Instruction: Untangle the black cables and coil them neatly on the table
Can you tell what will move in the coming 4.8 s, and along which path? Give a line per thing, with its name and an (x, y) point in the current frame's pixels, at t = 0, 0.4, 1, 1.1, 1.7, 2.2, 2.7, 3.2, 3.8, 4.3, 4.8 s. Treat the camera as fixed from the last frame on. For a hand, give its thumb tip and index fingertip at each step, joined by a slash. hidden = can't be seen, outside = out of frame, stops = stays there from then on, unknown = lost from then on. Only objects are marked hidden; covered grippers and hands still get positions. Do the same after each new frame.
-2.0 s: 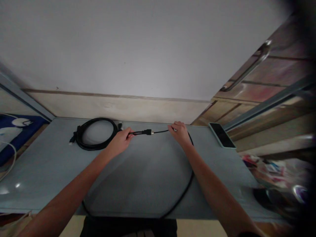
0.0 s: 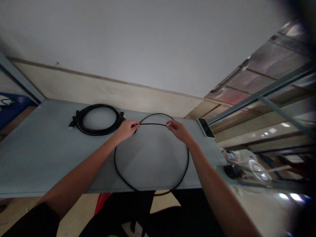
black HDMI cable: (152, 154) (148, 151) (146, 142) (148, 141) (156, 140) (157, 127) (150, 131) (148, 145) (149, 149) (146, 150) (145, 154)
left hand: (140, 125)/(140, 127) (134, 124)/(136, 123) (121, 117)/(124, 118) (124, 116)/(127, 117) (130, 119)/(132, 120) (139, 135)/(143, 135) (128, 123)/(131, 127) (133, 128)/(136, 133) (135, 131)/(137, 135) (135, 131)/(136, 137) (137, 131)/(135, 137)
right hand: (167, 126)/(165, 125) (170, 132)/(171, 132) (169, 111)/(166, 111) (164, 115)/(160, 117) (167, 117)/(165, 123) (163, 120)/(161, 125) (157, 132)/(153, 136) (153, 124)/(151, 127) (148, 127)/(147, 130) (147, 129)/(143, 126) (143, 131)/(139, 131)

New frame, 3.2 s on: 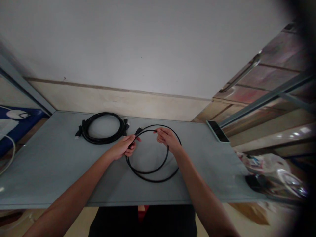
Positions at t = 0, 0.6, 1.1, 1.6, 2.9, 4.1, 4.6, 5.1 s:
black HDMI cable: (153, 153) (154, 158) (151, 159) (150, 163) (147, 155) (148, 155) (151, 142) (150, 135)
left hand: (136, 136)/(139, 141) (138, 138)/(141, 143) (139, 139)/(139, 145) (140, 139)/(139, 145) (138, 137)/(138, 140) (139, 136)/(139, 139) (139, 139)/(141, 134) (139, 137)/(136, 133)
right hand: (157, 130)/(155, 134) (152, 134)/(151, 137) (151, 137)/(147, 132) (147, 139)/(143, 138) (163, 126)/(161, 127) (164, 126)/(163, 130) (170, 123)/(167, 126) (168, 127)/(167, 129)

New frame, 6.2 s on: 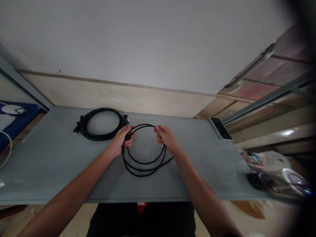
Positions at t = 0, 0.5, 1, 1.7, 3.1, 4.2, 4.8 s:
black HDMI cable: (145, 150) (147, 141) (145, 155) (149, 147) (150, 139) (147, 137) (143, 136)
left hand: (133, 126)/(134, 129) (132, 126)/(134, 130) (137, 131)/(137, 140) (138, 130)/(136, 138) (137, 131)/(134, 138) (132, 128)/(133, 123) (127, 124)/(128, 119)
right hand: (155, 126)/(155, 132) (163, 121)/(161, 128) (149, 137)/(146, 128) (157, 129)/(155, 128) (162, 126)/(165, 130) (162, 126)/(161, 118) (161, 126)/(158, 118)

